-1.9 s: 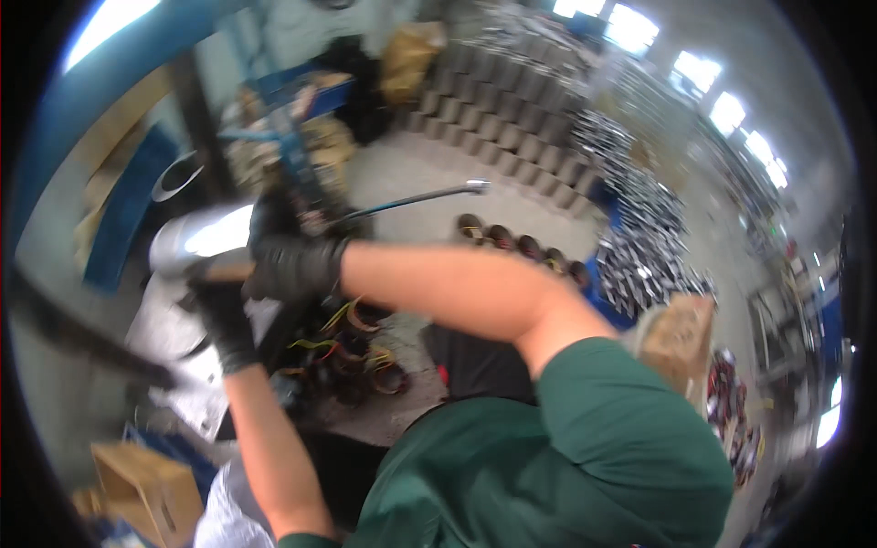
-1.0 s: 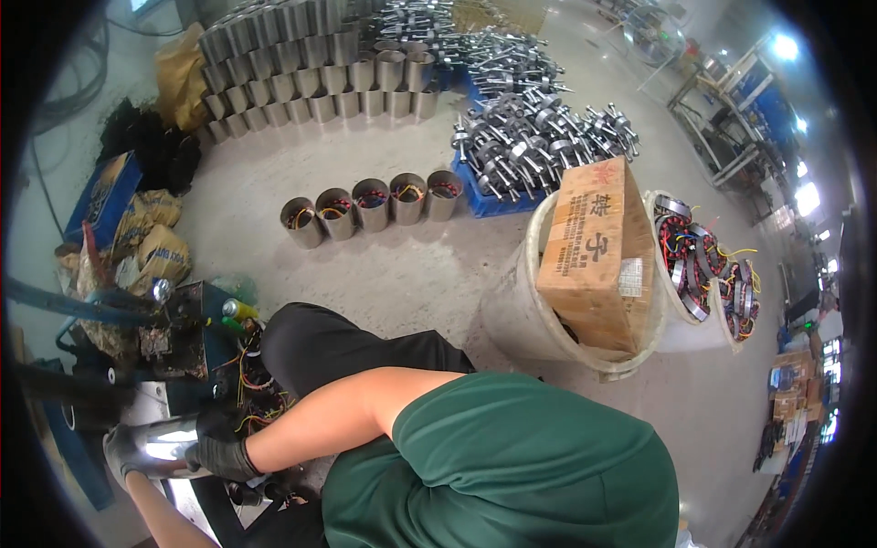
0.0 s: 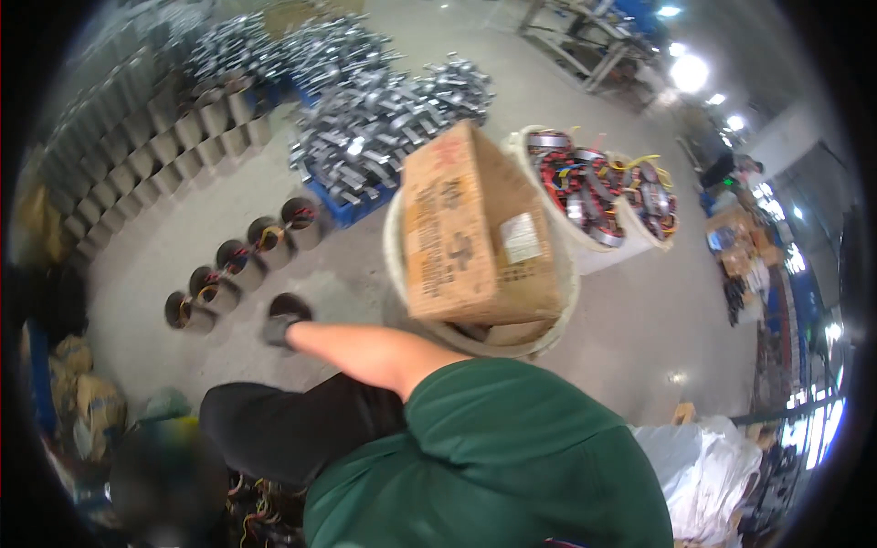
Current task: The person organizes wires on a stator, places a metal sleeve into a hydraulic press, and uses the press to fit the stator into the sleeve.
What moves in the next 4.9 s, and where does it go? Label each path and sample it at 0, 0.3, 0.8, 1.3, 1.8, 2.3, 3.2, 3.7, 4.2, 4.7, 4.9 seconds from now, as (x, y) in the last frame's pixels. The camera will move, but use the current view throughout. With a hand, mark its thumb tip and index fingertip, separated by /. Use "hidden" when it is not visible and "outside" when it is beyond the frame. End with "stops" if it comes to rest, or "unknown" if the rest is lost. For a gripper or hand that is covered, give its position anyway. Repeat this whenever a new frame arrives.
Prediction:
steel sleeve with fitted stator: (289, 315) (312, 295) (258, 204) (252, 213) hidden hidden hidden hidden hidden hidden hidden
ring stator with copper coils and colored wires: (294, 486) (294, 486) (294, 486) (294, 486) (294, 486) (294, 486) (294, 486) (294, 486) (294, 486) (289, 446) (288, 443)
right hand: (289, 321)/(291, 320) (297, 306)/(298, 306) (261, 237)/(266, 230) (259, 215)/(264, 211) (170, 455)/(156, 447) outside unknown

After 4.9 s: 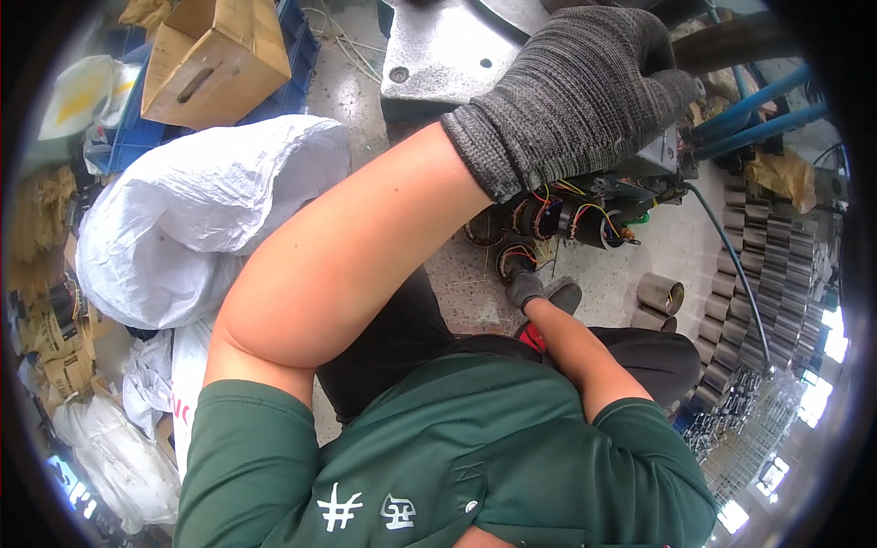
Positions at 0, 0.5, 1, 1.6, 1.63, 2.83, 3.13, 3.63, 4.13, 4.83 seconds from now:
ring stator with copper coils and colored wires: (517, 260) (525, 273) (710, 190) (683, 147) (674, 138) (634, 94) (644, 105) (649, 132) (655, 150) (641, 161)
thin metal pick rod: hidden hidden hidden hidden hidden (732, 172) (751, 215) (743, 241) (733, 234) (706, 250)
left hand: (699, 84)/(667, 82) (655, 82)/(628, 67) (687, 158)/(663, 127) (680, 160)/(665, 104) (669, 153)/(659, 99) (628, 105)/(617, 65) (638, 115)/(629, 71) (643, 126)/(635, 81) (651, 142)/(639, 92) (637, 157)/(631, 104)
right hand: (508, 288)/(512, 272) (528, 295)/(533, 269) (749, 218)/(722, 184) (730, 191)/(689, 149) (728, 177)/(685, 136) (716, 196)/(718, 179) (772, 278)/(757, 232) (747, 260)/(739, 224) (743, 245)/(730, 216) (690, 229)/(686, 217)

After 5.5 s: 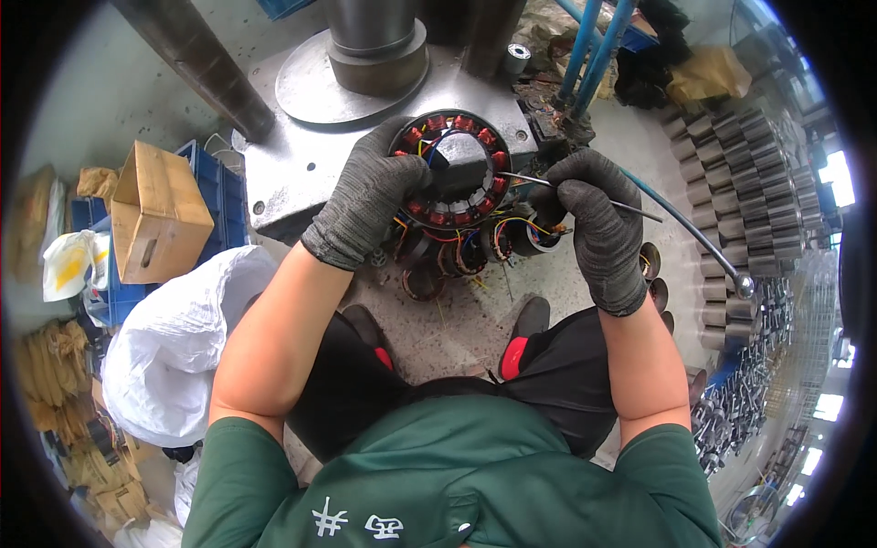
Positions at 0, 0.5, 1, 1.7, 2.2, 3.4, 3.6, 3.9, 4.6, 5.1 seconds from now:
ring stator with copper coils and colored wires: (449, 170) (454, 175) (466, 171) (458, 180) (454, 188) (468, 169) (488, 140) (451, 138) (433, 132) (441, 132)
thin metal pick rod: (578, 195) (543, 227) (549, 236) (583, 182) (558, 203) (551, 187) (559, 185) (562, 191) (568, 207) (565, 204)
left hand: (425, 172)/(429, 132) (435, 180)/(433, 137) (440, 168)/(430, 125) (434, 181)/(437, 132) (441, 189)/(441, 151) (454, 168)/(446, 118) (463, 153)/(428, 108) (437, 162)/(433, 112) (408, 160)/(410, 98) (417, 162)/(414, 101)
right hand: (567, 185)/(552, 178) (516, 204)/(507, 200) (530, 216)/(524, 207) (583, 173)/(563, 167) (532, 191)/(523, 191) (512, 187)/(500, 163) (518, 181)/(506, 147) (490, 206)/(478, 181) (556, 201)/(539, 177) (559, 197)/(535, 173)

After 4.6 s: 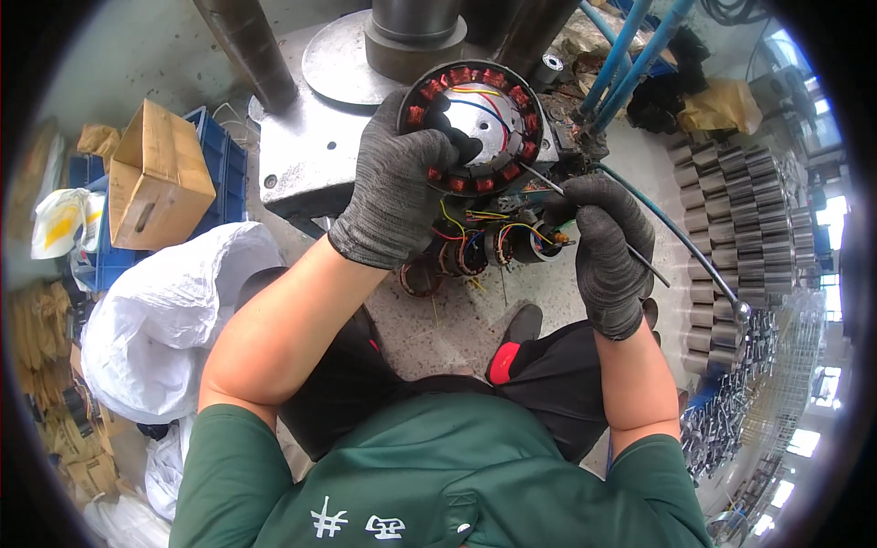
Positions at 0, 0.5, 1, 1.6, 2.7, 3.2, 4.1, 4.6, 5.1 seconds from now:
ring stator with copper coils and colored wires: (471, 127) (482, 129) (502, 134) (438, 106) (467, 136) (494, 168) (533, 135) (530, 151) (479, 111)
thin metal pick rod: (596, 219) (591, 215) (569, 230) (590, 228) (605, 190) (570, 197) (588, 191) (590, 179) hidden
left hand: (445, 151)/(451, 90) (456, 154)/(456, 93) (482, 158)/(470, 108) (413, 124)/(418, 85) (441, 158)/(452, 105) (466, 176)/(475, 100) (470, 116)/(502, 114) (483, 135)/(503, 153) (449, 175)/(453, 142)
right hand: (586, 212)/(571, 187) (587, 209)/(566, 183) (537, 202)/(527, 190) (572, 214)/(556, 196) (587, 167)/(575, 140) (529, 189)/(516, 166) (554, 175)/(541, 152) (555, 169)/(533, 129) (546, 124)/(543, 110)

